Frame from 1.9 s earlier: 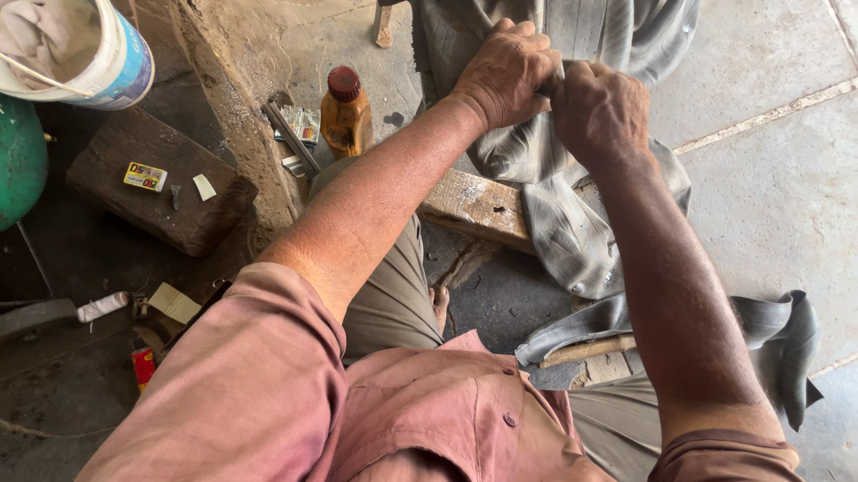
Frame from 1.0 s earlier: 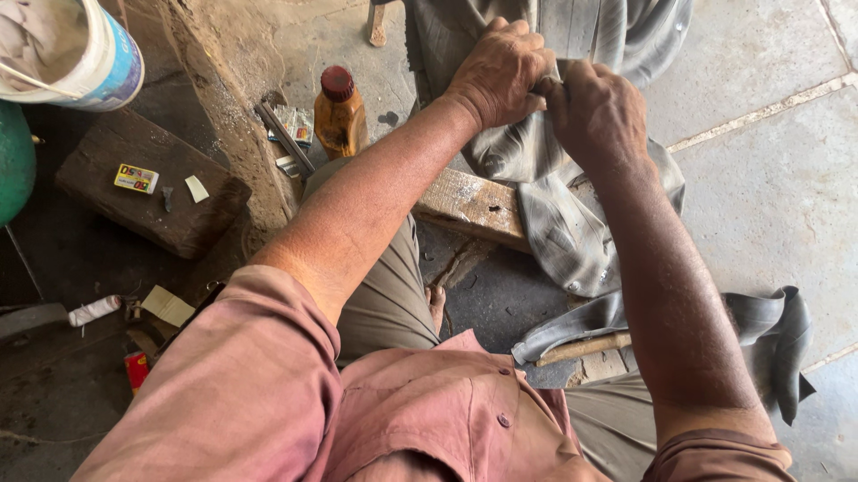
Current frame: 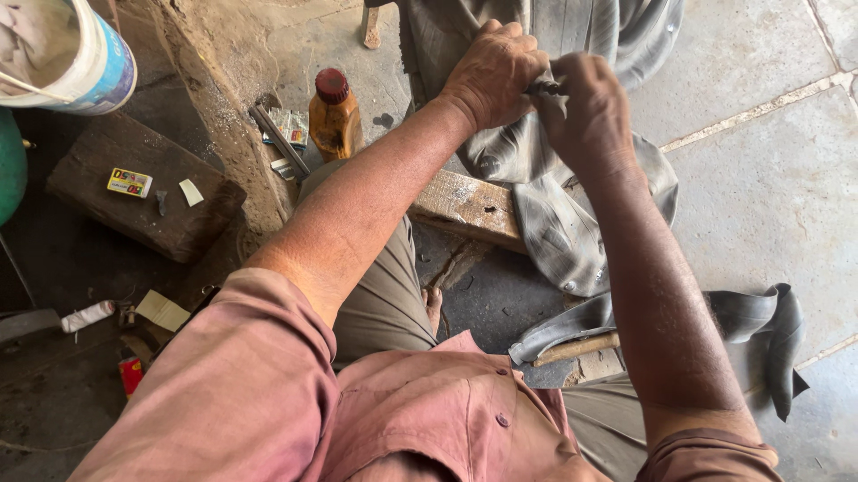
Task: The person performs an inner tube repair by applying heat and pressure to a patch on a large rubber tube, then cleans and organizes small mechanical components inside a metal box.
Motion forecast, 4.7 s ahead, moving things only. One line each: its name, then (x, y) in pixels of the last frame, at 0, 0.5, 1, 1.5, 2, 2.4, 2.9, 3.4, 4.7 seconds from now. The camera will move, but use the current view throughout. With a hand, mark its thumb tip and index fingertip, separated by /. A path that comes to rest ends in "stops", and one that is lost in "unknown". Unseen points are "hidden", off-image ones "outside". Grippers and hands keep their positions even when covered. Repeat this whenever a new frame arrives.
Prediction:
large grey rubber inner tube: (534, 134) (533, 134) (535, 131) (535, 131) (533, 132) (533, 134) (535, 136) (533, 134) (551, 130)
small metal valve tool: (552, 88) (550, 90) (553, 85) (547, 84) (557, 85) (552, 90) (550, 90) (545, 87) (572, 179)
left hand: (537, 94)/(531, 82) (542, 96)/(531, 80) (541, 97)/(534, 80) (543, 94)/(533, 78) (544, 97)/(532, 80) (542, 101)/(532, 80) (541, 101)/(536, 80) (540, 96)/(538, 78) (556, 101)/(526, 74)
right hand: (539, 86)/(559, 81) (546, 86)/(563, 78) (545, 84)/(565, 82) (554, 83)/(565, 83) (547, 82)/(564, 81) (556, 89)/(555, 85) (551, 88)/(561, 89) (551, 82)/(567, 95) (588, 185)/(580, 177)

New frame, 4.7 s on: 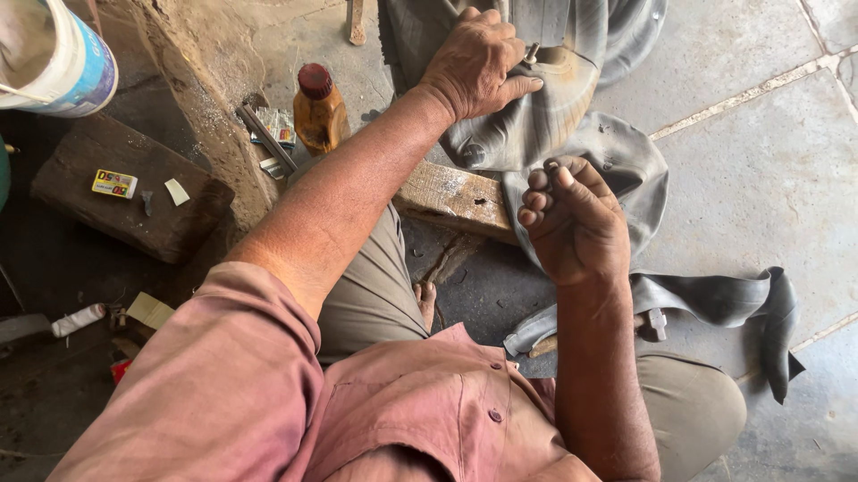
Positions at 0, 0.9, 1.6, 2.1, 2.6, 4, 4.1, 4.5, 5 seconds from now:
small metal valve tool: (552, 167) (580, 209) (563, 91) (530, 68) stops
right hand: (569, 173)/(561, 166) (594, 212)/(576, 209) (564, 96)/(565, 80) (538, 72)/(534, 56) (531, 68)/(532, 59) (533, 72)/(539, 63) (533, 71)/(538, 62) (535, 73)/(534, 61) (529, 73)/(528, 64)

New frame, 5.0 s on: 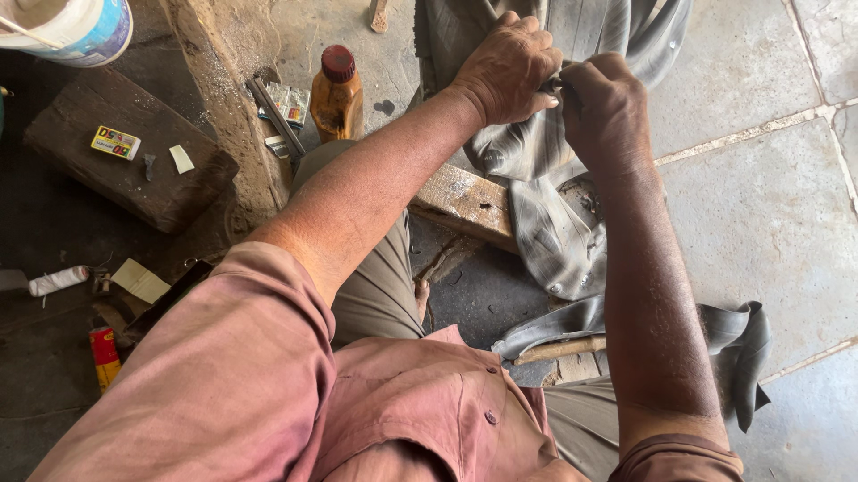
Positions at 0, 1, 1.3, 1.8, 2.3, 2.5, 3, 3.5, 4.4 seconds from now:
large grey rubber inner tube: (544, 134) (541, 135) (542, 134) (542, 134) (544, 134) (543, 132) (542, 138) (545, 133) (537, 113)
left hand: (556, 104)/(543, 75) (552, 103)/(538, 77) (552, 102)/(537, 76) (552, 102)/(537, 74) (557, 94)/(537, 77) (553, 105)/(540, 79) (555, 100)/(541, 76) (558, 102)/(544, 75) (568, 88)/(562, 57)
right hand: (562, 84)/(562, 74) (556, 86)/(570, 81) (556, 83)/(570, 79) (555, 79)/(575, 79) (552, 85)/(570, 78) (554, 81)/(569, 86) (554, 89)/(572, 86) (559, 86)/(577, 85) (583, 81)/(597, 91)

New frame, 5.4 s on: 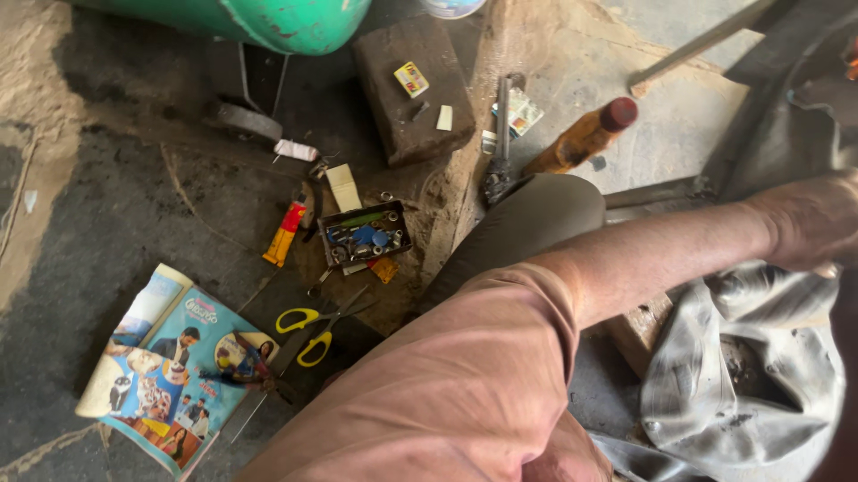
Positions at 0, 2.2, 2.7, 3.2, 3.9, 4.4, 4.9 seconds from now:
large grey rubber inner tube: (778, 278) (779, 297) (753, 283) (747, 280) stops
left hand: (834, 262)/(840, 236) (847, 262)/(842, 255) (789, 262)/(793, 236) (785, 266)/(786, 237) (783, 261)/(788, 243) (777, 260)/(783, 242) (776, 271)/(784, 244)

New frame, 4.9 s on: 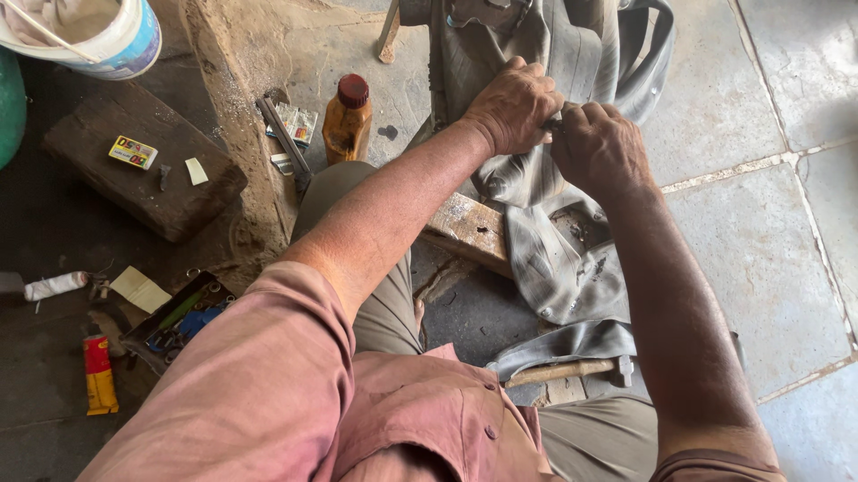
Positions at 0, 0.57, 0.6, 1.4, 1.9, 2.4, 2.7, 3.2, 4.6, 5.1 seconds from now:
left hand: (552, 140)/(544, 116) (548, 135)/(544, 114) (548, 133)/(543, 115) (547, 138)/(543, 115) (548, 131)/(543, 116) (550, 133)/(544, 115) (548, 136)/(544, 117) (549, 138)/(543, 116) (547, 123)/(542, 113) (551, 137)/(542, 112)

